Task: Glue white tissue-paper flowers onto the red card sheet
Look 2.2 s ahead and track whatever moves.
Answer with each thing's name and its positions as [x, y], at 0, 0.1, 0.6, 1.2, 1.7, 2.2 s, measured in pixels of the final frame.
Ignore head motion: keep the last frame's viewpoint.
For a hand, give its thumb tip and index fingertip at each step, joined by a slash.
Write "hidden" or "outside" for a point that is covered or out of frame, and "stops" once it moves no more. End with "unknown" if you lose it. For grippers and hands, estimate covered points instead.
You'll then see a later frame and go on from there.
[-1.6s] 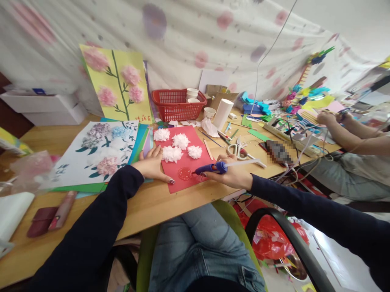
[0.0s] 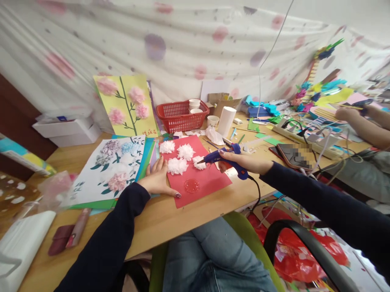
blue hot glue gun: [224, 157] [229, 154] [237, 148] [239, 144] [267, 140] [277, 140]
left hand: [179, 196]/[166, 161] [179, 196]/[165, 160] [178, 195]/[165, 160] [224, 172]/[206, 157] [188, 157]/[187, 158] [164, 161]/[156, 159]
right hand: [218, 152]/[220, 168] [220, 156]/[223, 170] [233, 156]/[228, 170] [245, 147]/[233, 171] [265, 143]/[256, 159] [266, 142]/[270, 154]

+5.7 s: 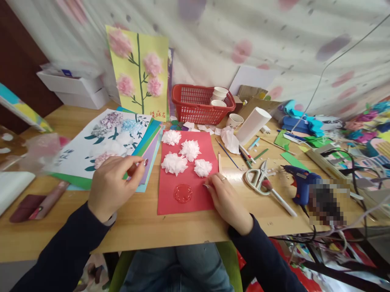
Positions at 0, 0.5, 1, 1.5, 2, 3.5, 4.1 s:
wooden craft stick: [220, 163] [220, 163] [220, 163] [220, 163] [220, 163] [226, 199] [222, 200]
left hand: [142, 162]/[146, 165] [221, 194]/[230, 180] [218, 171]/[222, 169] [132, 149]/[128, 146] [108, 179]/[115, 183] [169, 214]/[171, 175] [168, 213]/[172, 177]
right hand: [209, 184]/[207, 189] [231, 184]/[229, 189] [232, 195]/[206, 183] [256, 177]/[251, 182] [228, 159]/[233, 169] [212, 185]/[208, 201] [210, 187]/[209, 205]

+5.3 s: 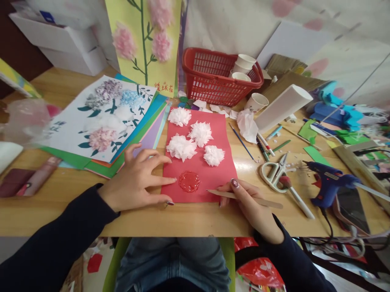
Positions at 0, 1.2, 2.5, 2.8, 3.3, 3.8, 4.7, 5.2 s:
wooden craft stick: [245, 199] [203, 156] [214, 157] [220, 156] stops
left hand: [173, 196]/[173, 184] [174, 189]/[176, 164] [172, 168]/[173, 166] [178, 166]/[178, 168] [176, 162]/[176, 167] [180, 164]/[179, 168] [176, 164]/[176, 170] [171, 164]/[165, 167]
right hand: [231, 181]/[217, 193] [194, 141]/[192, 164] [210, 137]/[199, 159] [220, 135]/[204, 157] [223, 134]/[205, 154] [221, 133]/[205, 154] [219, 134]/[204, 155] [218, 134]/[204, 155]

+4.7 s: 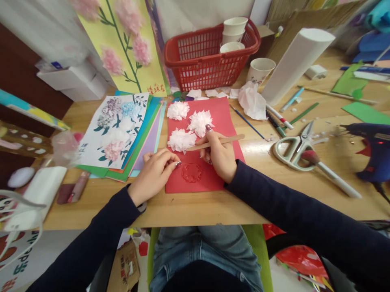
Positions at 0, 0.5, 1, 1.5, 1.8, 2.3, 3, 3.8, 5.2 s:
wooden craft stick: [215, 143] [214, 143] [211, 144] [211, 145] [212, 145] [208, 146] [210, 146] [209, 147] [207, 149]
left hand: [176, 161]/[177, 166] [164, 161]/[161, 165] [138, 180]/[142, 181] [161, 151]/[162, 166] [134, 163]/[134, 171] [149, 173]/[147, 168] [174, 170]/[173, 174] [174, 170]/[174, 177] [148, 170]/[147, 173]
right hand: [206, 121]/[199, 146] [205, 122]/[198, 147] [200, 124]/[197, 149] [202, 126]/[198, 148] [202, 125]/[197, 149] [199, 126]/[196, 149] [198, 127]/[194, 150] [197, 128]/[194, 152] [194, 130]/[193, 154]

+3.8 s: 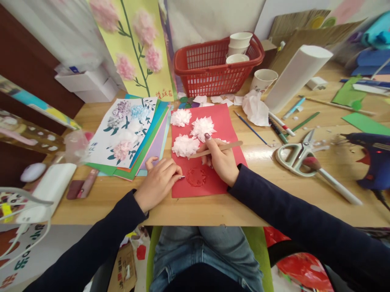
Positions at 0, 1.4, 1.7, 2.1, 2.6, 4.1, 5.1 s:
wooden craft stick: [215, 150] [213, 151] [212, 152] [212, 153] [209, 154] [255, 141] [250, 144]
left hand: [179, 171]/[179, 178] [156, 169]/[155, 172] [93, 164]/[77, 162] [97, 175]/[97, 169] unknown
right hand: [205, 131]/[200, 154] [202, 134]/[199, 156] [200, 135]/[199, 157] [200, 136]/[199, 156] [197, 141]/[199, 157] [242, 121]/[230, 147] [237, 124]/[227, 152]

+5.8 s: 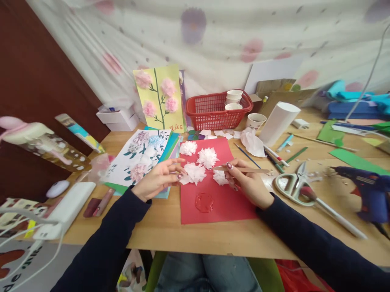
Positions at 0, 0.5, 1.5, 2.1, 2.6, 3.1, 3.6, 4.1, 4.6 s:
wooden craft stick: [243, 170] [234, 174] [227, 183] [228, 182] [226, 185] [225, 184] [224, 188] [216, 172] [224, 223]
small white tissue-paper piece: [183, 178] [189, 182] [197, 189] [199, 189] [202, 190] [201, 189] [200, 189] [200, 189] hidden
left hand: [182, 177]/[184, 161] [192, 177]/[194, 165] [201, 188]/[200, 171] [199, 188]/[204, 170] [200, 189]/[210, 170] [198, 182]/[209, 169] [193, 170]/[201, 161] [183, 171]/[189, 165] [179, 190]/[190, 183]
right hand: [226, 164]/[229, 172] [223, 169]/[225, 177] [217, 178]/[215, 190] [217, 176]/[216, 188] [214, 180]/[217, 194] [212, 180]/[215, 193] [211, 184]/[214, 196] [207, 187]/[209, 190] [194, 200]/[199, 215]

